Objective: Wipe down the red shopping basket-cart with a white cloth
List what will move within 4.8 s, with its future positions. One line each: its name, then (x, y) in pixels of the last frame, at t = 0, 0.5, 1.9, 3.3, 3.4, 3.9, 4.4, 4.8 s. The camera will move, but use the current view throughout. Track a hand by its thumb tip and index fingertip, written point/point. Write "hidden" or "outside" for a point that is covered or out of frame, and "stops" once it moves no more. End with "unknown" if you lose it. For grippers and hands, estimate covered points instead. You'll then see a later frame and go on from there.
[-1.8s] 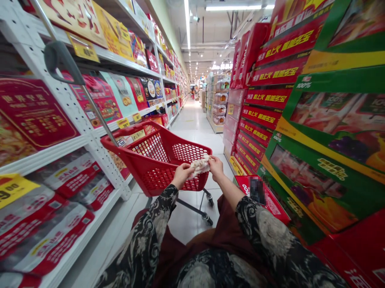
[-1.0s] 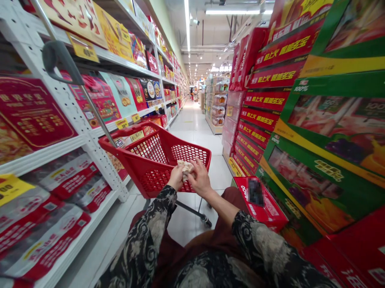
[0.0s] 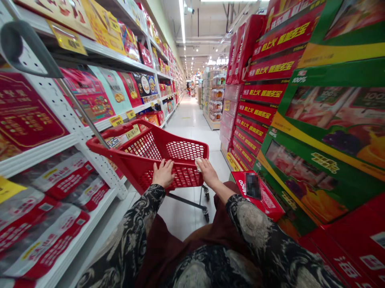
white cloth: (199, 165) (198, 164) (204, 159) (212, 159) (208, 160) (206, 160) (198, 161) (201, 160)
right hand: (204, 169)/(197, 161) (204, 169)/(195, 161) (209, 164)/(203, 155) (214, 166)/(211, 156) (211, 167)/(207, 157) (211, 166)/(206, 156) (201, 168)/(196, 159) (202, 169)/(200, 158)

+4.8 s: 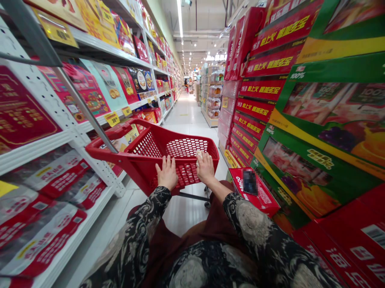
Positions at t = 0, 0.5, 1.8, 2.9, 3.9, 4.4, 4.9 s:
white cloth: (199, 158) (204, 157) (196, 160) (194, 159) (200, 156) (192, 161) (193, 161)
left hand: (175, 173)/(173, 158) (175, 173)/(174, 158) (177, 173)/(176, 158) (177, 173)/(177, 158) (180, 173)/(178, 158) (181, 173)/(179, 158) (199, 163)/(199, 151)

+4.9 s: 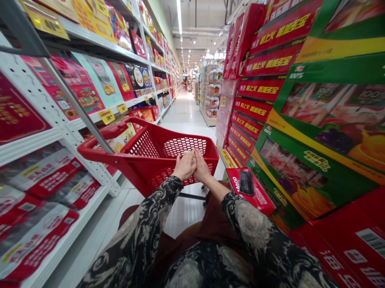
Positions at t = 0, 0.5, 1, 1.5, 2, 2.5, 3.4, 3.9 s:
white cloth: (189, 161) (190, 161) (185, 161) (145, 158) (130, 154) (139, 154) (165, 159) (174, 161)
left hand: (195, 163)/(195, 150) (186, 161)/(188, 159) (183, 163)/(185, 160) (143, 161)/(147, 155) (129, 157)/(133, 151) (138, 158)/(143, 151) (163, 161)/(167, 156) (172, 162)/(176, 158)
right hand: (193, 165)/(194, 150) (198, 171)/(197, 155) stops

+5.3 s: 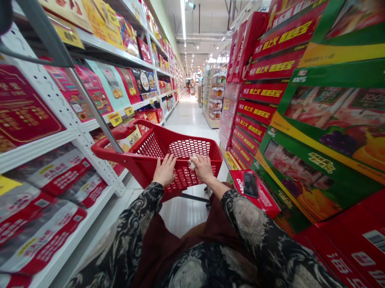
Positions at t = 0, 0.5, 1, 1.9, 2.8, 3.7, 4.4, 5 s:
white cloth: (192, 163) (209, 162) (202, 160) (211, 160) (204, 158) (194, 159) (193, 158) (180, 160)
right hand: (195, 164)/(191, 159) (212, 165)/(209, 157) (206, 163)/(200, 157) (214, 161)/(209, 155) (205, 161)/(200, 155) (197, 160)/(192, 155) (197, 160)/(191, 155) (184, 161)/(178, 155)

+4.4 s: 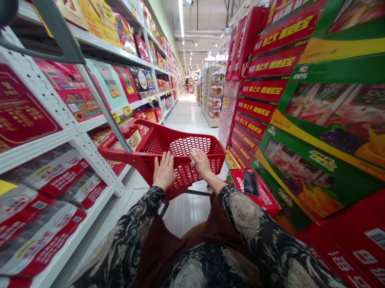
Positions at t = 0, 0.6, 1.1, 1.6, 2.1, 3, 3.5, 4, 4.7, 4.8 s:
white cloth: (193, 157) (180, 159) (168, 155) (142, 154) (87, 92) (98, 124) (109, 144) (121, 163) (134, 163) (139, 168)
left hand: (174, 170)/(173, 155) (170, 172)/(170, 156) (163, 174)/(165, 156) (132, 161)/(124, 146) (124, 157)/(112, 138) (122, 167)/(110, 147) (119, 169)/(105, 150) (126, 182)/(117, 164) (132, 180)/(127, 162) (136, 182)/(134, 164)
right hand: (197, 159)/(191, 154) (184, 160)/(177, 154) (173, 159)/(165, 153) (148, 158)/(137, 152) (101, 108)/(76, 97) (110, 135)/(97, 133) (119, 155)/(108, 153) (131, 174)/(125, 175) (140, 172)/(133, 171) (145, 176)/(139, 176)

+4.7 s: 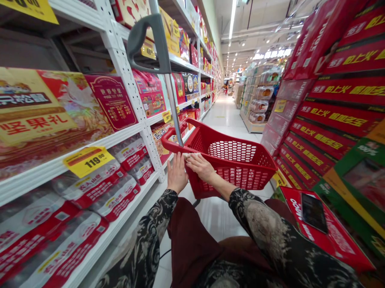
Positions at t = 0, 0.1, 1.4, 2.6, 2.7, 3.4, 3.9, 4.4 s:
white cloth: (187, 158) (190, 162) (214, 160) (238, 171) (246, 165) (256, 170) (251, 170) (241, 169)
red shopping basket-cart: (217, 161) (216, 161) (211, 158) (215, 156) (214, 156) (212, 154) (211, 153) (207, 150)
left hand: (184, 172)/(182, 155) (187, 175)/(187, 158) (205, 176)/(204, 161) (234, 178)/(237, 166) (237, 178)/(240, 165) (244, 178)/(250, 166) (236, 171)/(240, 159) (233, 169)/(238, 156)
right hand: (191, 166)/(186, 164) (194, 172)/(189, 170) (218, 168)/(212, 166) (241, 177)/(235, 173) (250, 173)/(245, 168) (262, 175)/(255, 169) (251, 171)/(256, 160) (244, 171)/(245, 162)

